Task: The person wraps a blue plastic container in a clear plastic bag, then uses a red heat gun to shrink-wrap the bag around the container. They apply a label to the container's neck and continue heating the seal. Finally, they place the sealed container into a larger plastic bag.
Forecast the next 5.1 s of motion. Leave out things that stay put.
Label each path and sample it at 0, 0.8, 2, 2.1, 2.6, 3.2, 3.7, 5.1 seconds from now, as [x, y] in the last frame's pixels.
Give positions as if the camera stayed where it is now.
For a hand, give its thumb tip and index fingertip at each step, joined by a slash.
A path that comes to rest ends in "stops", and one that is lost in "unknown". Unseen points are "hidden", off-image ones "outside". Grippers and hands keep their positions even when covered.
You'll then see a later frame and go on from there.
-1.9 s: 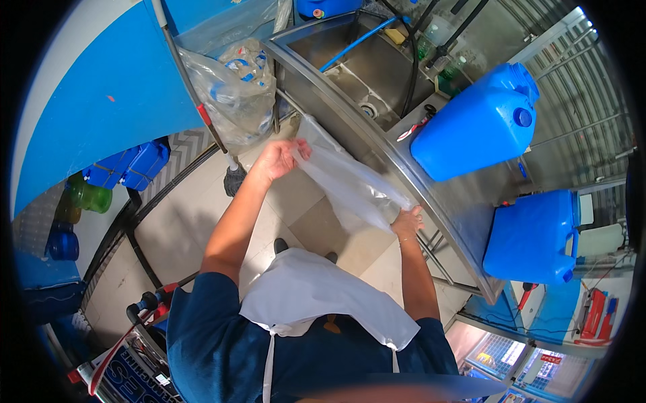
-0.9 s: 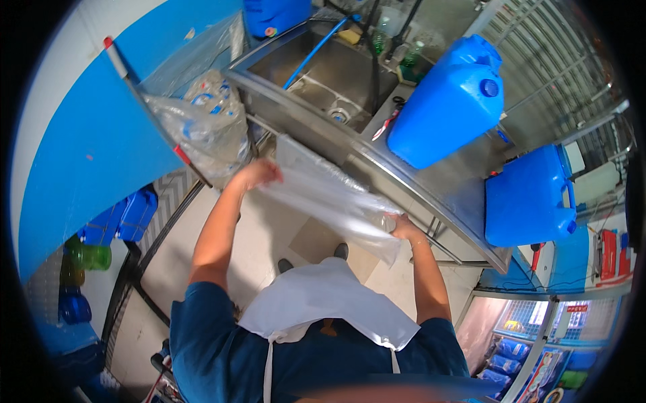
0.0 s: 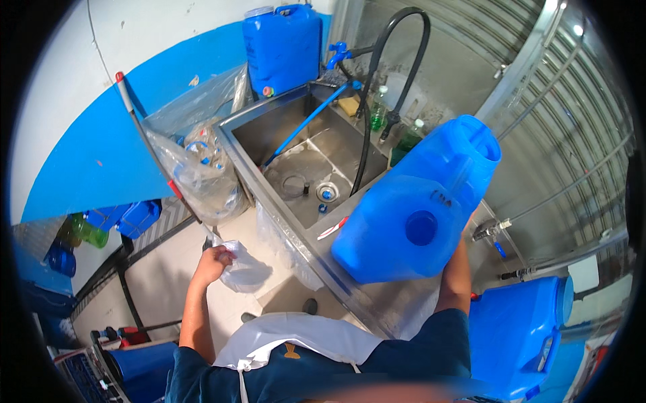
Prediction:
clear plastic bag: [245, 268] [249, 269] [198, 120] [198, 121] [179, 162] [255, 193] [281, 206] [294, 110]
blue water container with open mouth: [414, 207] [350, 220] [267, 98] [267, 95] [299, 117] [397, 196] [365, 216] [351, 188]
left hand: [227, 261]/[232, 258] [250, 275]/[255, 277] [199, 103]/[208, 97] [200, 105]/[208, 100] [169, 162]/[173, 159] [262, 134]/[299, 116] [275, 159]/[302, 147] [365, 294]/[384, 296]
right hand: [461, 193]/[470, 184] [416, 126]/[411, 101] [277, 149]/[277, 144] [277, 147]/[276, 142] [293, 180]/[295, 174] [391, 280]/[397, 274] [399, 298]/[405, 295] [402, 288]/[417, 285]

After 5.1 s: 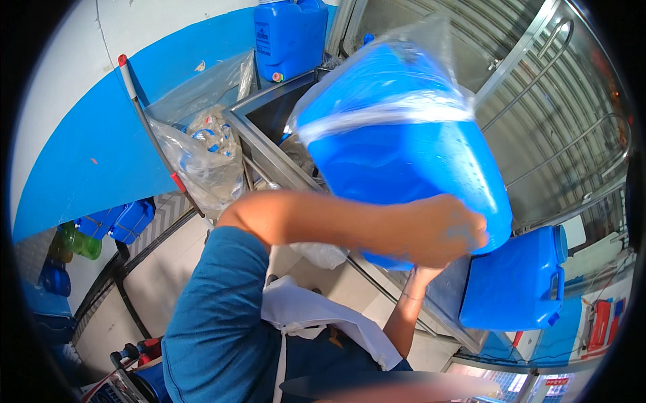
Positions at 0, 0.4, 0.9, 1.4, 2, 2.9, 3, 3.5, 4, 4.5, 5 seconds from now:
clear plastic bag: [384, 89] [450, 96] [467, 146] [462, 135] [459, 150] [437, 139] [441, 137] [410, 120] [415, 171] [433, 162] [392, 141]
blue water container with open mouth: [404, 156] [445, 167] [456, 169] [455, 151] [452, 165] [451, 177] [456, 189] [435, 194] [429, 194] [440, 175] [400, 149]
left hand: [450, 227]/[464, 225] [373, 116]/[375, 99] [390, 232]/[399, 220] [404, 222]/[391, 180] [407, 182]/[382, 137] [392, 174]/[387, 170] [419, 137]/[417, 132] [472, 150]/[469, 151] [468, 154]/[472, 142] [331, 71]/[328, 47] [370, 217]/[379, 197]
right hand: [439, 241]/[449, 238] [439, 246]/[434, 237] [433, 243]/[426, 231] [442, 230]/[437, 216] [435, 241]/[430, 228] [458, 251]/[467, 250] [455, 248]/[467, 246] [445, 245]/[453, 242] [443, 256]/[451, 255] [448, 252]/[446, 251] [463, 244]/[458, 234]

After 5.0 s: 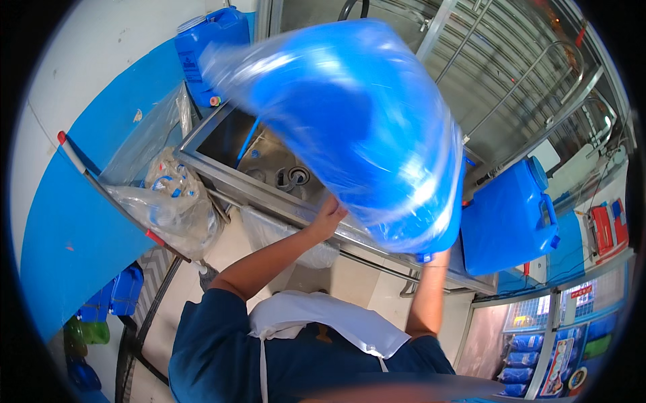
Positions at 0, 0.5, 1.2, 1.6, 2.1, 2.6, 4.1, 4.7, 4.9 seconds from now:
clear plastic bag: [348, 131] [389, 198] [407, 200] [418, 196] [423, 196] [468, 173] stops
blue water container with open mouth: [358, 136] [417, 152] [419, 137] [419, 136] [422, 137] stops
blue water container with lid: [509, 220] [509, 220] [509, 220] [509, 220] [509, 220] [509, 220] [473, 203] [454, 202] [497, 215]
red heat gun: [527, 269] [527, 269] [527, 269] [527, 269] [527, 269] [527, 269] [527, 269] [544, 248] [538, 248]
left hand: [351, 211]/[353, 188] [433, 246]/[447, 240] [437, 163]/[440, 120] [435, 164]/[439, 121] [434, 162]/[439, 121] [433, 164]/[441, 115] [452, 234]/[448, 225] [439, 253]/[433, 251] [484, 272]/[483, 268]
right hand: [447, 206]/[439, 198] [449, 96]/[444, 105] [414, 130]/[412, 122] [406, 124]/[402, 120] [404, 118]/[400, 115] [421, 132]/[418, 124] [511, 289]/[513, 278] [521, 265]/[528, 258] [517, 261]/[523, 252]

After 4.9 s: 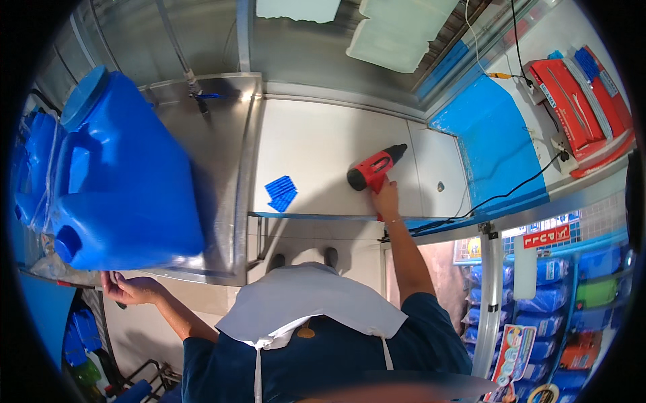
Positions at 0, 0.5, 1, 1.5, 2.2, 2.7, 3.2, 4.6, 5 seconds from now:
red heat gun: [376, 169] [435, 163] [440, 156] stops
printed white shrink-seal band: hidden hidden hidden hidden [564, 91] [563, 93] [561, 87] [194, 184] [160, 161]
bunch of small blue seals: [281, 192] [281, 192] [281, 192] [281, 192] [281, 192] [281, 192] [281, 192] [277, 206] [272, 176]
left hand: [116, 275]/[109, 271] [310, 198]/[316, 192] [371, 197]/[379, 190] [439, 174]/[448, 170] [559, 86]/[563, 84] [557, 84]/[560, 83] [554, 70]/[554, 68] [161, 182]/[158, 174] [121, 158]/[119, 152]
right hand: [372, 192]/[385, 173] [442, 180]/[446, 165] [452, 153]/[456, 139] [562, 91]/[569, 87] [572, 94]/[574, 92] [573, 96]/[574, 93] [573, 96]/[573, 95] [290, 217]/[276, 197] [274, 177]/[271, 175]

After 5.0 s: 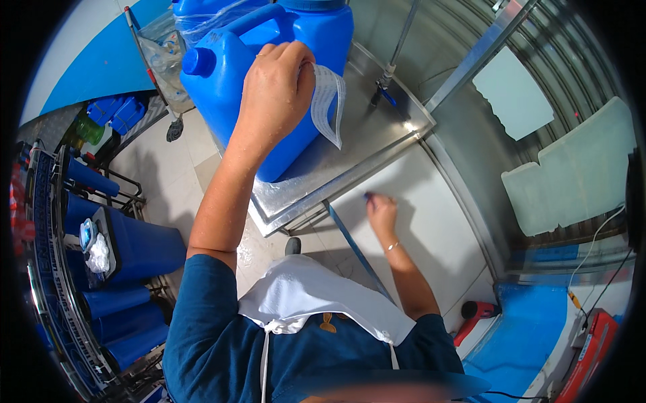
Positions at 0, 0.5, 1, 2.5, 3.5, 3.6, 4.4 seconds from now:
blue water container with lid: [271, 76] [271, 76] [284, 80] [432, 213] [477, 272] [476, 267] [484, 253]
printed white shrink-seal band: [327, 103] [227, 188] [218, 162] [309, 153] [485, 202] [481, 202] [478, 183]
bunch of small blue seals: [369, 197] [385, 161] stops
left hand: [305, 68]/[308, 63] [222, 159]/[218, 155] [221, 141]/[217, 128] [326, 180]/[334, 171] [469, 178]/[467, 165] [467, 173]/[464, 162] [470, 151]/[466, 145]
right hand: [370, 200]/[369, 197] [362, 108]/[373, 97] [357, 1]/[338, 6] [509, 264]/[531, 232] [530, 210]/[545, 184] [532, 208]/[548, 182] [538, 231]/[548, 184]

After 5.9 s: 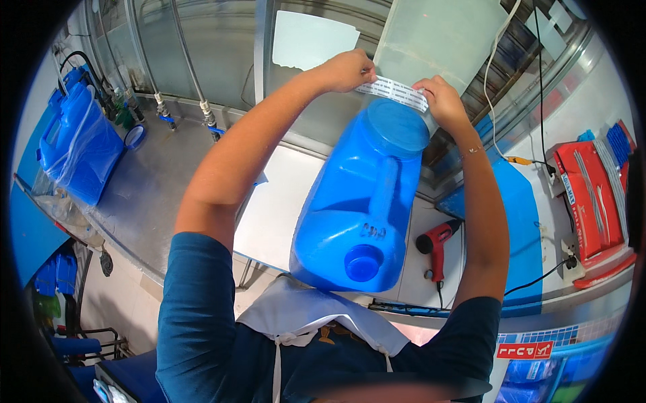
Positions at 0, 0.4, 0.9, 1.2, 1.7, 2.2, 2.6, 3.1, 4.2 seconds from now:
red heat gun: [437, 242] [437, 242] [437, 242] [437, 242] [437, 242] [433, 237] [439, 238] [513, 232] [532, 200]
printed white shrink-seal band: [394, 93] [409, 124] [397, 129] [403, 127] [397, 132] [400, 143] stops
left hand: [376, 79]/[369, 76] [388, 110]/[382, 110] [377, 120]/[371, 112] [381, 113]/[375, 100] [370, 133]/[374, 91] [413, 125]/[422, 96] unknown
right hand: [423, 92]/[415, 89] [436, 131]/[430, 129] [421, 149]/[412, 139] [417, 137]/[409, 122] [414, 140]/[430, 106] [433, 253]/[445, 246] [436, 252]/[445, 245] [515, 257]/[505, 244] [559, 228]/[526, 217]

